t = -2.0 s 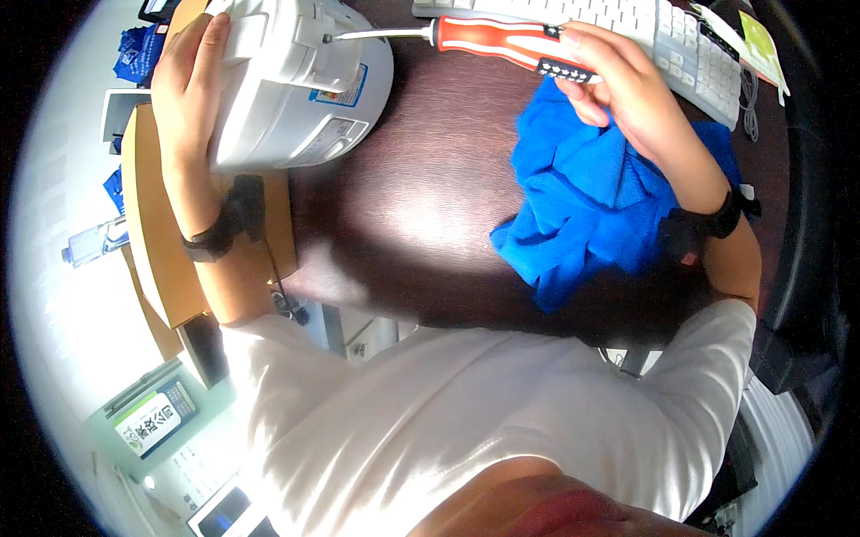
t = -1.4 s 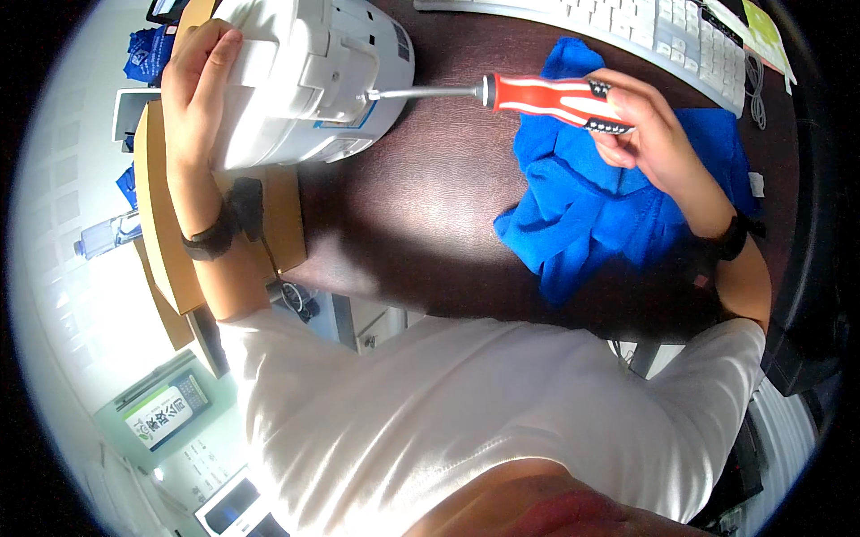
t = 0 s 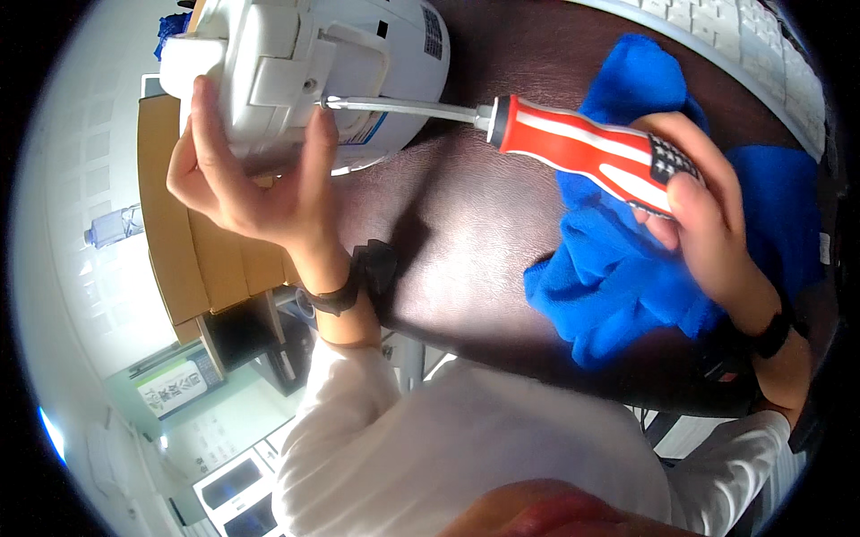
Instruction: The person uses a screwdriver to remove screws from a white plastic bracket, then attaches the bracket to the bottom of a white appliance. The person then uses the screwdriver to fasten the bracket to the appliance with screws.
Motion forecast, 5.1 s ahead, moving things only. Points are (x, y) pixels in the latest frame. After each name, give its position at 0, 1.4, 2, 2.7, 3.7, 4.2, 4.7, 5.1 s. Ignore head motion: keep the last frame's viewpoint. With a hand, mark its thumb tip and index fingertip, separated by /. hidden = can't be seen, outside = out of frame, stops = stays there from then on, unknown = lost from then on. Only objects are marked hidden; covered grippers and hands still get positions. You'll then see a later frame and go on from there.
screwdriver with stars-and-stripes handle: (551, 137) (547, 153) (549, 159) (535, 176) (556, 115) (556, 83) (548, 81) (533, 75)
white rice cooker: (309, 78) (314, 86) (315, 86) (309, 84) (280, 72) (267, 80) (274, 99) (274, 99)
left hand: (326, 104)/(204, 86) (328, 104)/(208, 90) (334, 100)/(204, 86) (317, 104)/(257, 74) (333, 100)/(307, 70) (319, 94)/(274, 60) (564, 137)/(603, 72) (577, 98)/(641, 82)
right hand: (673, 163)/(624, 140) (657, 226)/(624, 148) (650, 266)/(638, 151) (604, 346)/(636, 184) (729, 141)/(652, 168) (639, 190)/(671, 88) (637, 171)/(674, 106) (663, 140)/(645, 146)

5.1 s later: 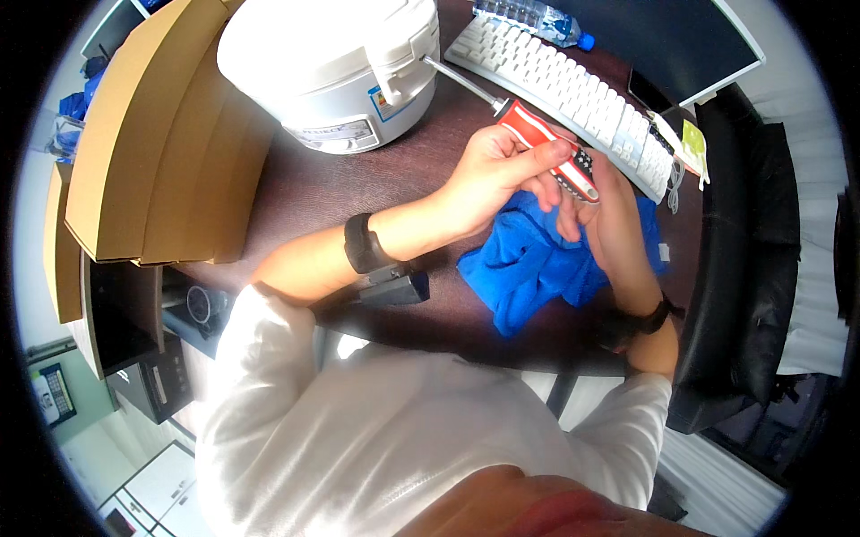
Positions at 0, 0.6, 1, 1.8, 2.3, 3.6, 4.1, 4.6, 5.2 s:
white rice cooker: (333, 70) (333, 70) (333, 70) (333, 70) (350, 72) (336, 63) (329, 63) (345, 64) (339, 63)
left hand: (557, 143)/(573, 144) (558, 131)/(577, 154) (559, 137)/(580, 139) (554, 134)/(574, 143) outside outside outside outside outside
right hand: (581, 166)/(566, 172) (594, 172)/(586, 175) (606, 153)/(583, 192) (573, 188)/(587, 164) (561, 185)/(587, 148) (553, 186)/(575, 148) (575, 144)/(551, 173) (551, 190)/(584, 160) (570, 147)/(540, 187)

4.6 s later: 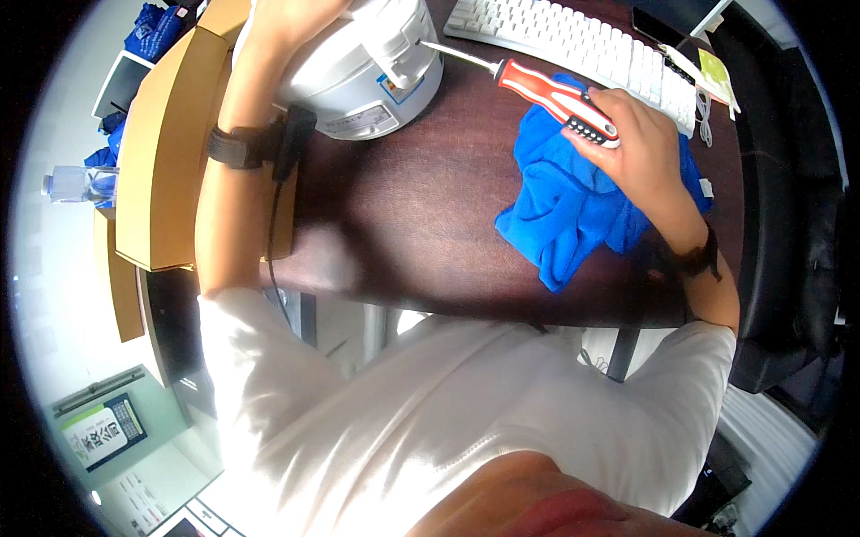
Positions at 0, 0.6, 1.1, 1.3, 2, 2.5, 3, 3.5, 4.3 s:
screwdriver with stars-and-stripes handle: (531, 85) (524, 91) (526, 82) (522, 88) (527, 80) (516, 85) (521, 98) (521, 91) (504, 113)
right hand: (567, 133)/(590, 94) (576, 86)/(556, 132) (569, 138)/(595, 93) (556, 141)/(579, 97) (590, 115)/(577, 113) (559, 137)/(576, 93) (576, 103)/(539, 148) (561, 146)/(584, 101) (525, 162)/(548, 130)

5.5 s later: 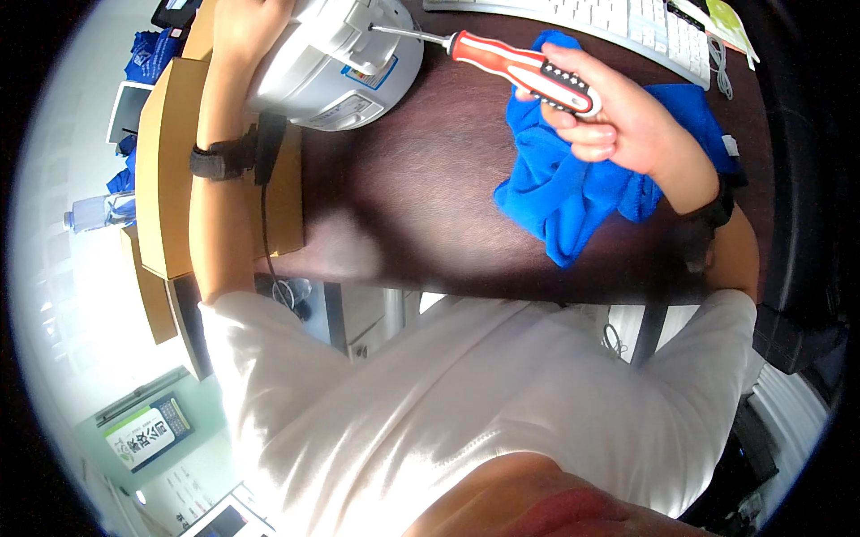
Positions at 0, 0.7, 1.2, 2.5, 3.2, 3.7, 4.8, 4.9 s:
screwdriver with stars-and-stripes handle: (490, 56) (500, 41) (500, 46) (491, 59) (495, 52) (493, 39) (519, 44) (516, 45)
white rice cooker: (329, 55) (331, 54) (332, 52) (325, 56) (331, 54) (314, 58) (317, 69) (316, 70)
right hand: (547, 53)/(540, 101) (561, 89)/(563, 44) (575, 47)/(575, 86) (573, 95)/(559, 89) (563, 85)/(557, 78) (552, 90)/(568, 32) (601, 48)/(576, 91) (604, 48)/(579, 95)

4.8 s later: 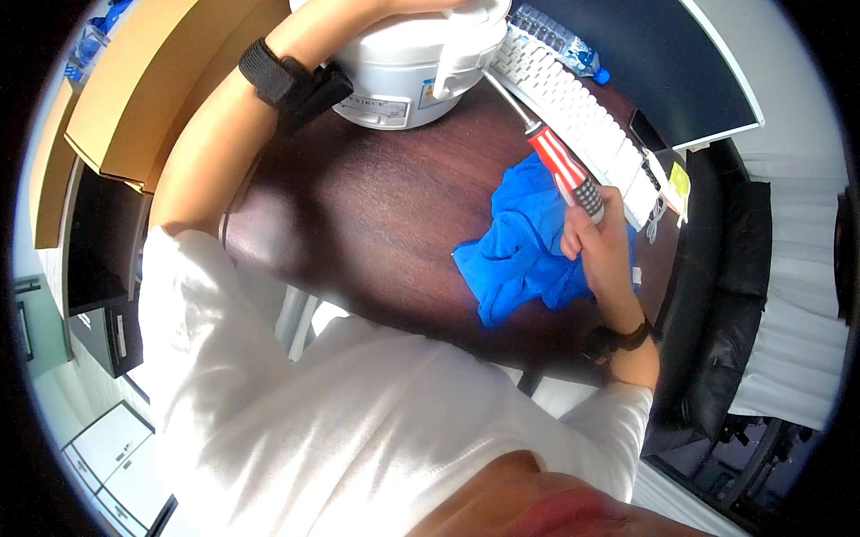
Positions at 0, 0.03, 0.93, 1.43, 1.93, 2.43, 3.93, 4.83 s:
screwdriver with stars-and-stripes handle: (552, 150) (550, 150) (551, 159) (543, 174) (562, 212) (544, 232) (544, 249) (525, 234)
small metal screw: hidden hidden hidden (483, 82) (526, 110) (501, 138) (506, 163) (482, 125)
left hand: outside outside outside outside (531, 70)/(545, 43) (513, 148)/(527, 141) (498, 171)/(509, 161) (465, 122)/(491, 122)
right hand: (608, 189)/(568, 204) (609, 189)/(569, 208) (602, 190)/(553, 209) (579, 211)/(557, 204) (589, 252)/(563, 228) (577, 262)/(539, 240) (582, 267)/(533, 258) (557, 266)/(543, 241)

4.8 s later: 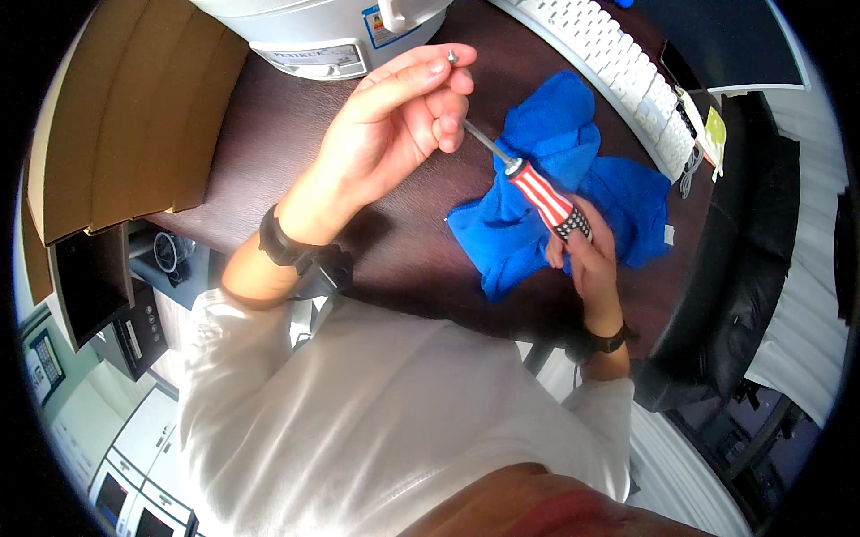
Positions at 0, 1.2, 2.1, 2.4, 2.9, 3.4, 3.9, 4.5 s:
screwdriver with stars-and-stripes handle: (533, 188) (468, 195) stops
white plastic bracket: hidden outside (494, 63) (498, 66) (505, 85) (474, 80) (480, 83) (472, 115)
small metal screw: (451, 58) (416, 68) (415, 65) (434, 68) (444, 76) (448, 74) (468, 95) (465, 86)
left hand: (425, 58)/(466, 52) (418, 71)/(402, 54) (416, 71)/(415, 55) (431, 75)/(439, 63) (440, 86)/(448, 71) (447, 84)/(449, 70) (464, 106)/(462, 89) (467, 100)/(467, 86)
right hand: (573, 230)/(556, 195) (392, 21)/outside (451, 97)/(502, 38) (447, 104)/(507, 39) (465, 128)/(483, 52) (472, 93)/(463, 64) (487, 90)/(470, 67) (476, 102)/(485, 85)

